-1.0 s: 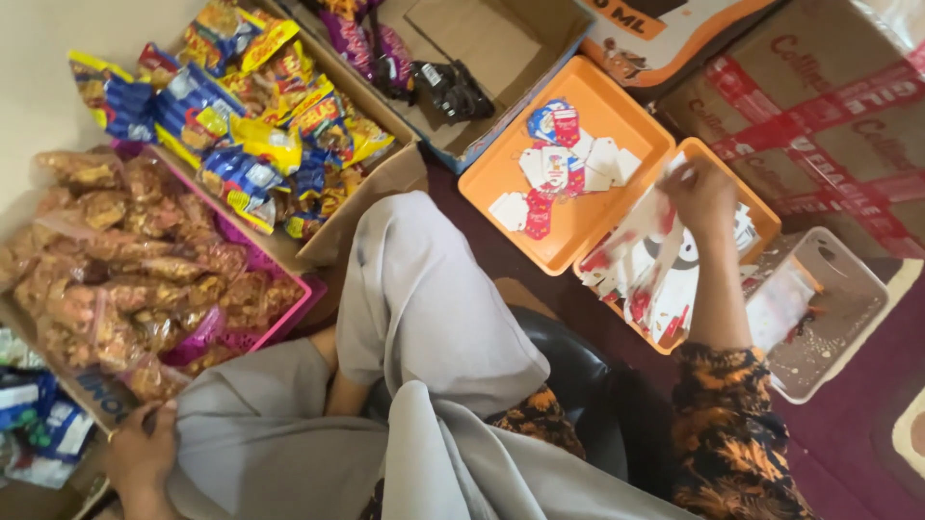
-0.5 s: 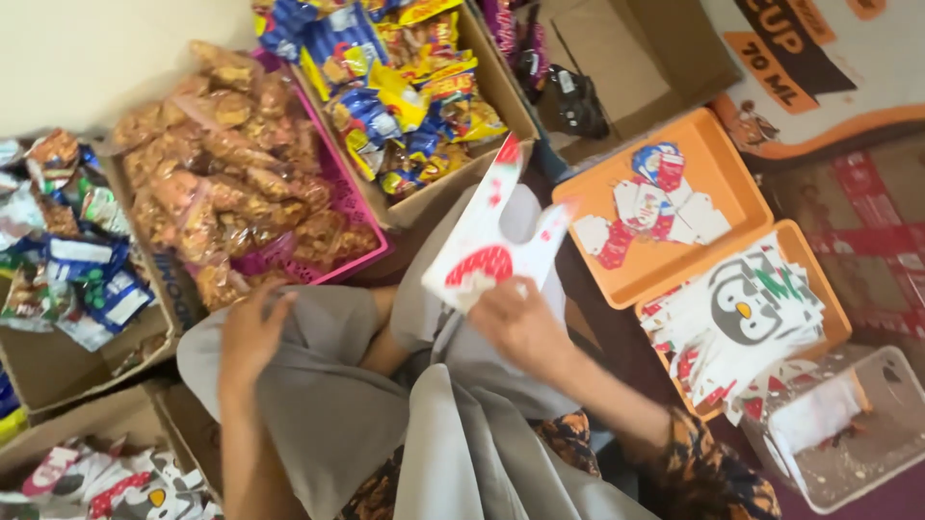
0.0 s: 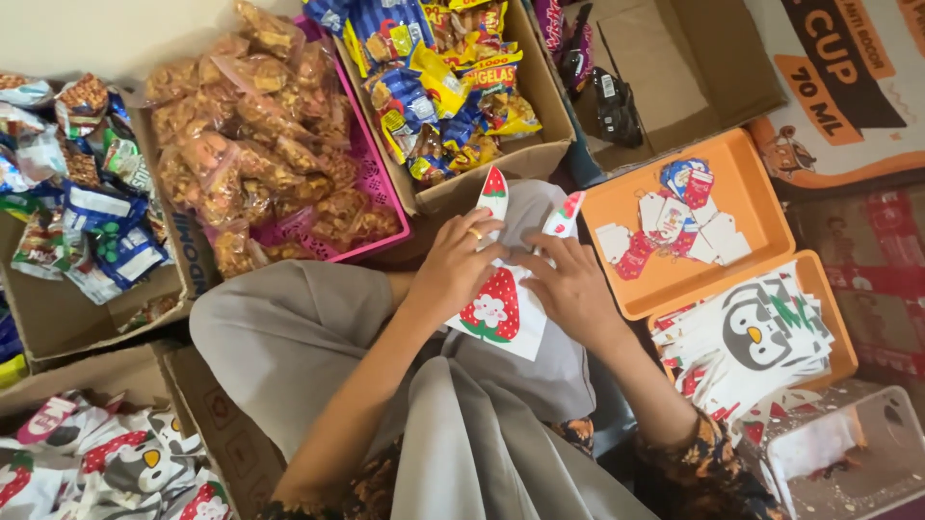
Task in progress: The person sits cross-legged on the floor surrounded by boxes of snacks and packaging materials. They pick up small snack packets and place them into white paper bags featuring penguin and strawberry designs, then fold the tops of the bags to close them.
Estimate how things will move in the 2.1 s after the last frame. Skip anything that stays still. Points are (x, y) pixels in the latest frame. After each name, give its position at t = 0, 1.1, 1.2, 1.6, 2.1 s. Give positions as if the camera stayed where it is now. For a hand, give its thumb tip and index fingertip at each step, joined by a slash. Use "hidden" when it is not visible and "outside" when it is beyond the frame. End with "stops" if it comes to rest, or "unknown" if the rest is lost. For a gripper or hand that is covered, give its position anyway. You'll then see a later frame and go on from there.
white bag with strawberry design: (499, 296) (517, 197) (506, 231) (506, 227) (501, 212)
left hand: (496, 266)/(502, 255) (476, 259)/(484, 251) (479, 288)/(486, 268) (512, 298)/(499, 289) (494, 273)/(491, 263)
right hand: (519, 278)/(517, 263) (592, 249)/(584, 243) (563, 272)/(565, 255) (547, 267)/(551, 260) (552, 248)/(545, 245)

